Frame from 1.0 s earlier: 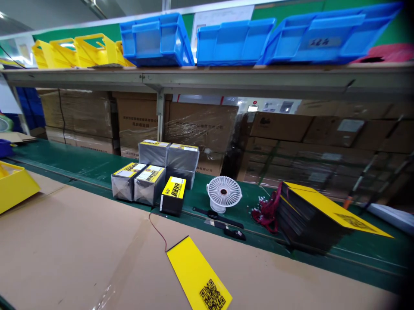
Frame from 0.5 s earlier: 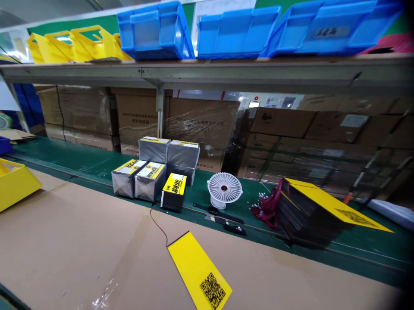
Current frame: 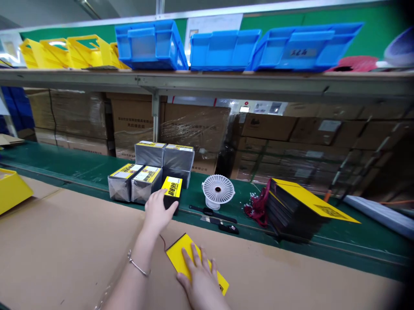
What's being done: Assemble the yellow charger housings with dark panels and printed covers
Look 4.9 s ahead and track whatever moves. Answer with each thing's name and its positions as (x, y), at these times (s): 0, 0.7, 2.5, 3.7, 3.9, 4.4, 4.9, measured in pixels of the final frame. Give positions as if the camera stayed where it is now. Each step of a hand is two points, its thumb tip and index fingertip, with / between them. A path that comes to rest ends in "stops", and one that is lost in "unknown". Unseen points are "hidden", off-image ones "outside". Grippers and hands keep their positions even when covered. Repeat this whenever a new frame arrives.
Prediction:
yellow QR-code panel with wire: (196, 265) outside stops
yellow printed cover with white adhesive back: (172, 186) (169, 192) (192, 280) (196, 298) (190, 273) (195, 255) (185, 267)
white 3M backing sheet: hidden hidden (193, 271) (197, 289) (197, 266) (248, 266) (229, 293)
left hand: (175, 200)/(168, 188) (160, 204)/(167, 199) (185, 238)/(182, 239) (192, 244)/(194, 247) (181, 233)/(181, 237) (173, 228)/(174, 231) (172, 234)/(173, 235)
right hand: (181, 270)/(184, 245) (270, 274)/(276, 269) (200, 263)/(205, 248) (203, 270)/(203, 268) (214, 267)/(218, 269) (275, 255)/(275, 249) (234, 249)/(236, 245)

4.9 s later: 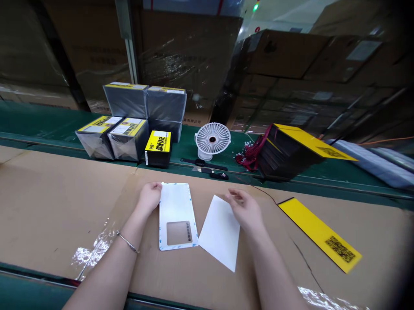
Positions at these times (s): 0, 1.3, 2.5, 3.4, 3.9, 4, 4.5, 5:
yellow printed cover with white adhesive back: (177, 215) (173, 247) (173, 247) (173, 247) (173, 247) (173, 247) hidden hidden
yellow printed cover with white adhesive back: (159, 141) (159, 141) (182, 221) (188, 237) (193, 257) (191, 248) (184, 221) (183, 224)
white 3M backing sheet: (221, 231) (230, 234) (242, 224) stops
white 3M backing sheet: hidden hidden (183, 221) (189, 237) (196, 256) (193, 248) (299, 251) (237, 238)
left hand: (164, 186)/(165, 186) (162, 163)/(155, 143) (167, 181)/(166, 184) (191, 195)/(187, 196) (200, 200)/(196, 207) (192, 196)/(190, 202) (169, 185)/(170, 191) (166, 188)/(164, 191)
right hand: (227, 193)/(230, 190) (216, 210)/(220, 195) (192, 222)/(187, 206) (201, 206)/(203, 188) (205, 208)/(199, 207) (210, 209)/(205, 209) (291, 195)/(281, 195) (225, 199)/(224, 192)

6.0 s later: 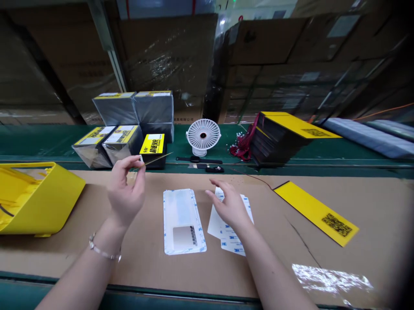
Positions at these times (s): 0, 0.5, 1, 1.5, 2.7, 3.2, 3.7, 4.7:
yellow printed cover with white adhesive back: (154, 159) (182, 214) (175, 218) (182, 221) (174, 223) stops
yellow printed cover with white adhesive back: (153, 144) (153, 144) (153, 144) (153, 144) (153, 144) (153, 144) (147, 158) (181, 204)
white 3M backing sheet: hidden (180, 215) (171, 218) (178, 221) (226, 226) (230, 227) (229, 224) (229, 224)
white 3M backing sheet: hidden hidden hidden hidden hidden hidden (147, 158) (181, 204)
left hand: (142, 170)/(138, 158) (168, 179)/(167, 180) (158, 184)/(157, 186) (170, 191)/(167, 191) (164, 189)/(160, 186) (152, 164)/(147, 147) (134, 152)/(128, 147) (159, 178)/(155, 180)
right hand: (210, 191)/(211, 181) (190, 207)/(187, 195) (181, 218)/(179, 203) (187, 207)/(200, 183) (226, 193)/(221, 194) (224, 197)/(219, 195) (210, 192)/(209, 179) (191, 217)/(188, 201)

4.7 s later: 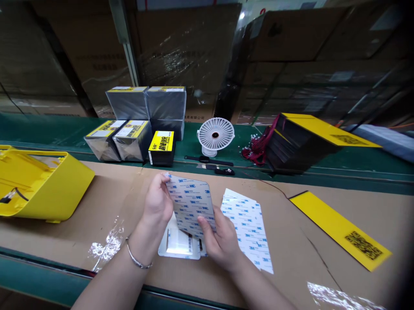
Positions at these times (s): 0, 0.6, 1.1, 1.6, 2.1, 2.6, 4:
yellow printed cover with white adhesive back: (191, 207) (204, 230) (181, 216) (180, 223) (180, 223) (180, 223) hidden
yellow printed cover with white adhesive back: (162, 141) (162, 141) (162, 141) (162, 141) (161, 147) (193, 199) (187, 214)
white 3M backing sheet: (191, 207) (204, 233) (355, 239) (244, 232) (241, 231) (248, 230) (248, 230)
white 3M backing sheet: hidden hidden hidden hidden hidden (192, 199) (258, 231)
left hand: (169, 177)/(165, 179) (206, 195)/(201, 193) (172, 183)/(171, 186) (163, 174)/(157, 159) (151, 156)/(156, 152) (176, 168)/(177, 169) (179, 182)/(175, 179)
right hand: (200, 220)/(198, 203) (214, 204)/(212, 198) (292, 184)/(271, 179) (240, 196)/(235, 188) (234, 202)/(227, 202) (199, 211)/(201, 190) (277, 198)/(268, 197)

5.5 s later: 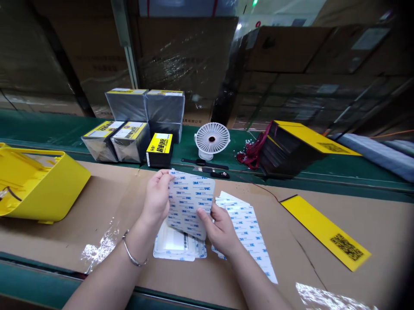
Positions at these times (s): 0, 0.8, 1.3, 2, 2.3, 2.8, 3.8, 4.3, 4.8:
yellow printed cover with white adhesive back: (190, 204) (189, 209) (199, 232) (172, 219) (172, 220) (172, 220) (172, 220) (172, 220) hidden
yellow printed cover with white adhesive back: (160, 143) (160, 143) (160, 143) (160, 143) (160, 143) (160, 150) (188, 204) (198, 213) (186, 209)
white 3M backing sheet: (190, 204) (189, 209) (198, 235) (232, 238) (232, 236) (231, 233) (248, 235) stops
white 3M backing sheet: hidden hidden hidden hidden hidden hidden (188, 204) (198, 215) (275, 217)
left hand: (173, 173)/(173, 175) (168, 179)/(163, 182) (199, 197)/(193, 194) (166, 185)/(162, 186) (158, 169)/(152, 154) (154, 161)/(159, 159) (170, 174)/(169, 177) (187, 195)/(185, 185) (174, 183)/(172, 181)
right hand: (199, 211)/(193, 200) (197, 215)/(192, 211) (207, 203)/(203, 195) (236, 199)/(227, 195) (229, 199)/(224, 198) (225, 197)/(222, 191) (194, 215)/(192, 202) (202, 206)/(211, 186) (266, 198)/(250, 187)

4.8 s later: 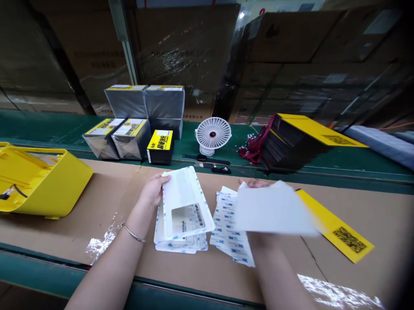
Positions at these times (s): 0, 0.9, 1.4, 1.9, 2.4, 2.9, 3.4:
yellow printed cover with white adhesive back: (186, 203) (177, 236) stops
yellow printed cover with white adhesive back: (160, 139) (160, 139) (161, 145) (196, 194) (195, 196) (194, 200) (200, 224)
white 3M backing sheet: (275, 209) (232, 227) (232, 228) (250, 231) stops
left hand: (175, 178)/(173, 176) (159, 163)/(155, 146) (151, 152)/(155, 144) (178, 167)/(177, 162) (176, 168)/(175, 175) (179, 179)/(175, 177) (198, 183)/(191, 187)
right hand: (267, 191)/(250, 181) (227, 202)/(219, 199) (218, 191)/(215, 187) (199, 208)/(200, 192) (198, 209)/(198, 192) (202, 204)/(218, 182) (207, 201)/(205, 192)

